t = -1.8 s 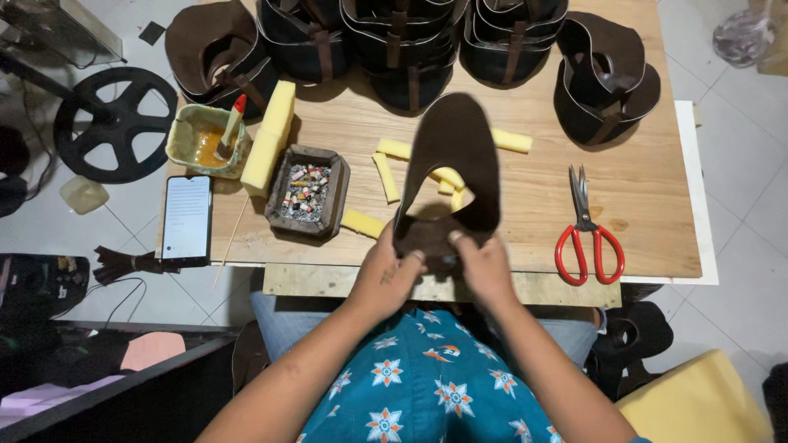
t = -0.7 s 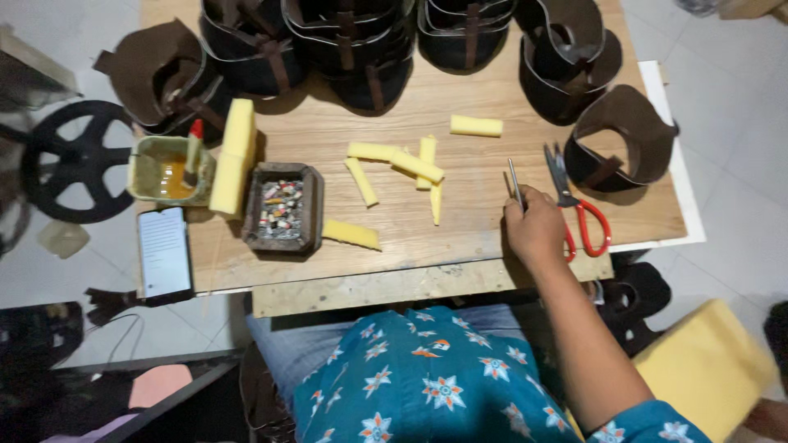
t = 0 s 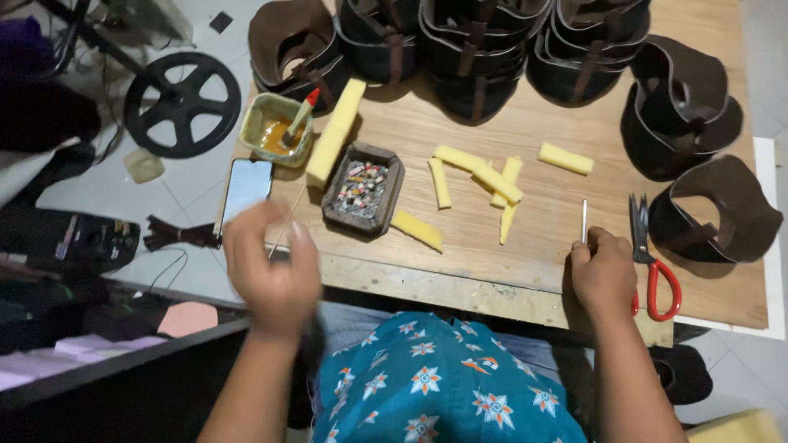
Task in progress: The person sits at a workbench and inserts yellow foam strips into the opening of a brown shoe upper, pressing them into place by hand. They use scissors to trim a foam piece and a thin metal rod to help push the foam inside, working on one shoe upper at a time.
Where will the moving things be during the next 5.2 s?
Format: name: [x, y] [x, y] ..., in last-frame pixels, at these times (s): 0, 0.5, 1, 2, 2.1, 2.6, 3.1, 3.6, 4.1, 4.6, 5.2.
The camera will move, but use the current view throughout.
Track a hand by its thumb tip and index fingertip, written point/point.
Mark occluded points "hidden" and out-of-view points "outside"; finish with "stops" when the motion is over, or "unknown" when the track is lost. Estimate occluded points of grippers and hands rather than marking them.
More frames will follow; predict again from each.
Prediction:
brown and black shoe upper: [680, 84] [680, 84] [684, 82] [375, 218] [407, 247] [441, 221] [452, 215] [513, 295] [513, 296] [496, 279] [361, 203]
red-handled scissors: [643, 257] [643, 257] [643, 257] [643, 257] [644, 256] [636, 260] [509, 324] [465, 253] [457, 250] [496, 324] [621, 258]
thin metal rod: [584, 230] [584, 230] [584, 249] stops
left hand: [296, 225]/[279, 208] [236, 279]/[241, 278] [332, 301]/[325, 293] [453, 286]/[430, 232] [452, 289]/[435, 231] [435, 257]/[427, 216] [445, 236]/[420, 193] [472, 262]/[456, 232] [466, 264]/[447, 231] [451, 254]/[430, 221] [436, 258]/[415, 227]
right hand: [577, 238]/[593, 227] [577, 236]/[592, 222] [684, 116]/[705, 91] [608, 278]/[640, 255] [625, 288]/[655, 280] [627, 293]/[651, 281] [525, 362]/[512, 335] [514, 357]/[509, 336] [509, 352]/[503, 325] [521, 360]/[499, 327] [604, 280]/[636, 286]

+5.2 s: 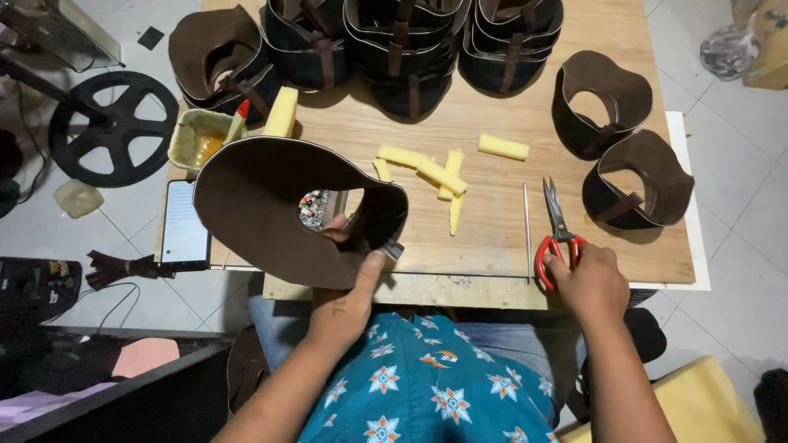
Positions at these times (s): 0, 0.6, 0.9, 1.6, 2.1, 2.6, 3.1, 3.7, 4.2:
brown and black shoe upper: [302, 212] [417, 292] [355, 301] [361, 305] [355, 322] [348, 300] [345, 279] [352, 266] [370, 277]
yellow foam strip: [442, 176] [442, 176] [442, 176] [442, 176] [442, 176] [442, 176] [442, 176] [419, 249] hidden
left hand: [379, 258]/[355, 230] [430, 306]/[435, 270] [410, 278]/[404, 264] [411, 279]/[407, 278] [408, 287]/[409, 265] [402, 278]/[402, 251] [399, 264]/[388, 231] [404, 248]/[388, 217] [411, 257]/[397, 228]
right hand: [547, 258]/[577, 260] [458, 264]/[454, 242] [434, 264]/[440, 258] [421, 260]/[430, 250] [415, 272]/[422, 255] [410, 267]/[410, 240] [419, 204]/[423, 181] [413, 254]/[422, 252] [406, 249]/[414, 249]

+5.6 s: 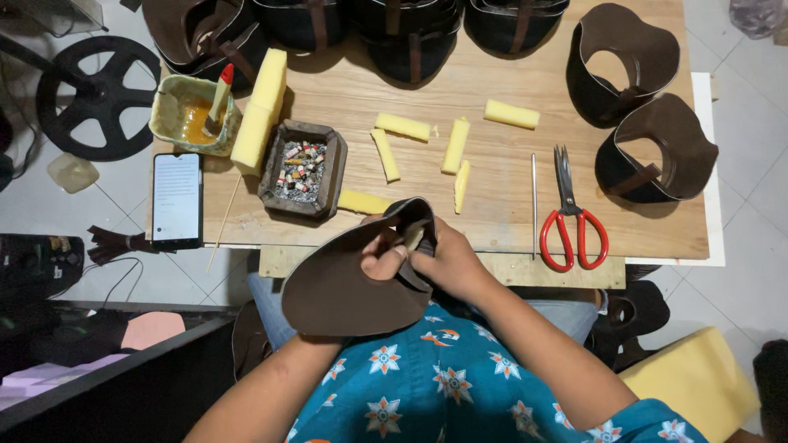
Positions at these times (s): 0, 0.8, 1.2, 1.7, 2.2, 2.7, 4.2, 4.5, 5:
brown and black shoe upper: [359, 271] [353, 248] [353, 249] [363, 272] [352, 261] [352, 250] [375, 269] [383, 279] [366, 279]
yellow foam strip: [415, 237] [408, 252] [403, 251] [408, 255] [412, 259] [408, 240] [423, 263] [420, 259] [409, 231]
left hand: [400, 250]/[400, 218] [404, 233]/[404, 197] [404, 231]/[402, 188] [416, 254]/[408, 249] [403, 234]/[404, 230] [399, 233]/[400, 233] [416, 248]/[416, 240] [417, 260]/[418, 251] [413, 262]/[405, 228]
right hand: [410, 254]/[408, 227] [409, 238]/[410, 229] [402, 230]/[413, 216] [415, 232]/[411, 212] [408, 234]/[410, 223] [409, 248]/[409, 219] [421, 238]/[434, 204] [425, 238]/[422, 220] [418, 242]/[431, 237]

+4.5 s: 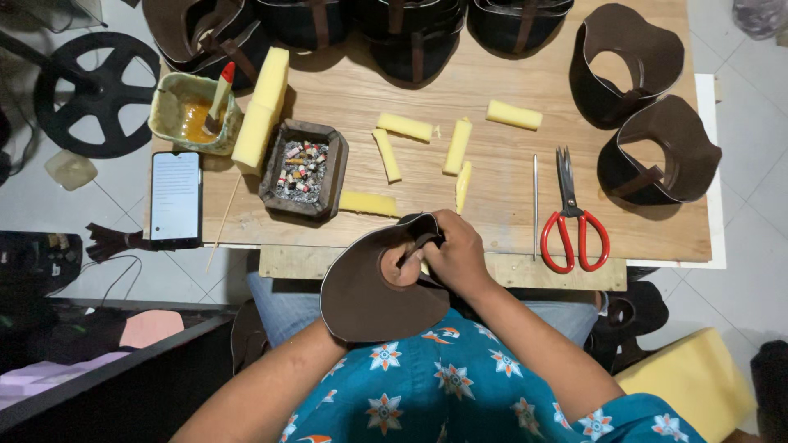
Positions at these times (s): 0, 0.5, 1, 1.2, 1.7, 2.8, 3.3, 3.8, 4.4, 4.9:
brown and black shoe upper: [384, 281] [367, 281] [373, 280] [375, 282] [363, 275] [375, 288] [391, 290] [358, 278] [333, 291] [323, 289]
thin metal rod: [534, 207] [534, 207] [534, 207] [534, 207] [534, 207] [534, 207] [534, 207] [534, 207] [537, 186] [512, 207]
yellow foam strip: [422, 261] [411, 234] [417, 240] [415, 240] [410, 241] hidden hidden hidden [409, 250] [390, 232]
left hand: [419, 262]/[420, 253] [416, 265]/[407, 230] [419, 265]/[421, 250] [417, 266]/[420, 247] [417, 286]/[398, 273] [425, 266]/[432, 239] [422, 272]/[430, 257] [416, 256]/[426, 240] [421, 274]/[429, 265] [404, 254]/[413, 241]
right hand: [427, 239]/[424, 221] [420, 243]/[433, 239] [416, 233]/[427, 240] [417, 242]/[427, 243] [415, 233]/[436, 200] [433, 246]/[431, 238] [426, 263]/[441, 252] [419, 263]/[427, 236] [514, 197]/[543, 180] [497, 224]/[526, 199]

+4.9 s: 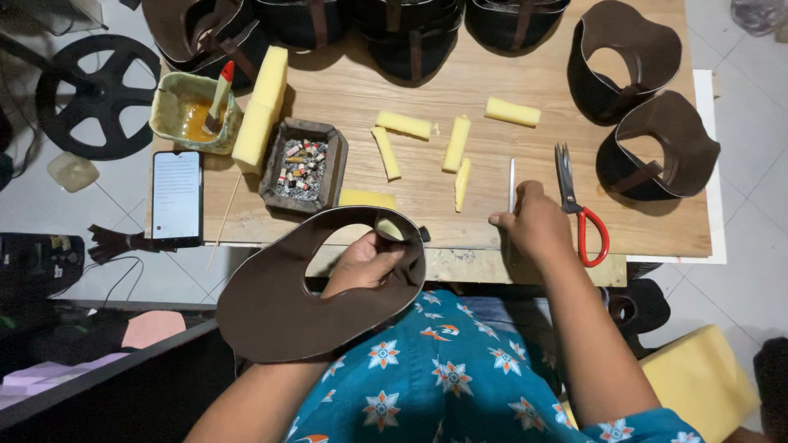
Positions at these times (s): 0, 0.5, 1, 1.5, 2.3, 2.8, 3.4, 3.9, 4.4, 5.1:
brown and black shoe upper: [323, 285] [319, 286] [328, 291] [330, 291] [330, 284] [334, 287] [350, 261] [347, 267] [354, 272] [372, 268]
thin metal rod: [511, 203] [489, 219] [530, 243] [456, 282] [464, 272] [469, 259] [479, 261] [480, 255] [500, 229] [439, 230]
yellow foam strip: [389, 229] [383, 233] [395, 244] [401, 249] [402, 251] [416, 260] hidden hidden hidden hidden
left hand: [404, 250]/[413, 237] [396, 250]/[404, 238] [406, 264]/[413, 257] [410, 270]/[419, 257] [414, 271]/[420, 255] [419, 282]/[429, 265] [424, 291]/[436, 258] [423, 287]/[434, 260] [421, 283]/[432, 260] [427, 285]/[437, 261]
right hand: [496, 221]/[525, 196] [488, 251]/[507, 227] [487, 248]/[486, 238] [423, 282]/[420, 264] [433, 272]/[430, 261] [439, 267]/[439, 260] [452, 265]/[445, 255] [455, 259]/[449, 253] [478, 245]/[475, 232] [422, 254]/[423, 254]

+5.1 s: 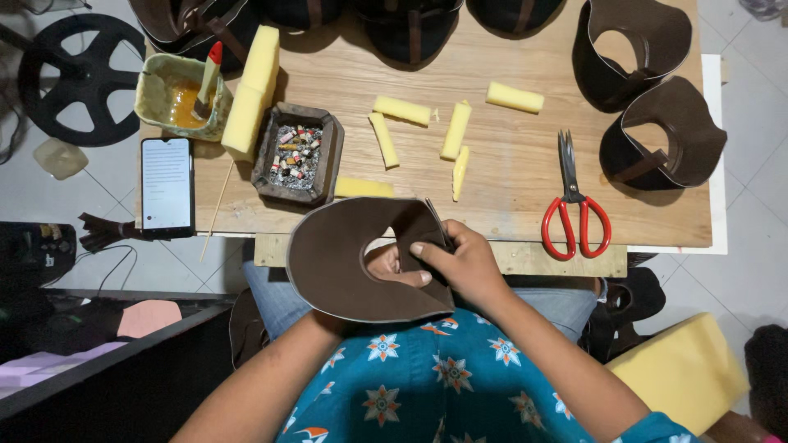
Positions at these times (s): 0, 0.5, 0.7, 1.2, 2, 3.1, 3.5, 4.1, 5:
brown and black shoe upper: [369, 260] [369, 289] [371, 262] [373, 300] [368, 302] [381, 281] [392, 248] [397, 251] [443, 198]
left hand: [426, 277]/[437, 252] [422, 279]/[430, 251] [421, 271]/[429, 245] [405, 238]/[410, 219] [396, 224]/[397, 214] [419, 274]/[420, 245] [410, 241]/[406, 223] [421, 262]/[420, 215] [438, 266]/[432, 222]
right hand: [421, 246]/[422, 245] [419, 262]/[422, 254] [422, 254]/[419, 250] [421, 249]/[425, 241] [424, 255]/[434, 240] [424, 248]/[425, 240] [422, 257]/[417, 245] [421, 246]/[421, 241] [450, 208]/[457, 195]

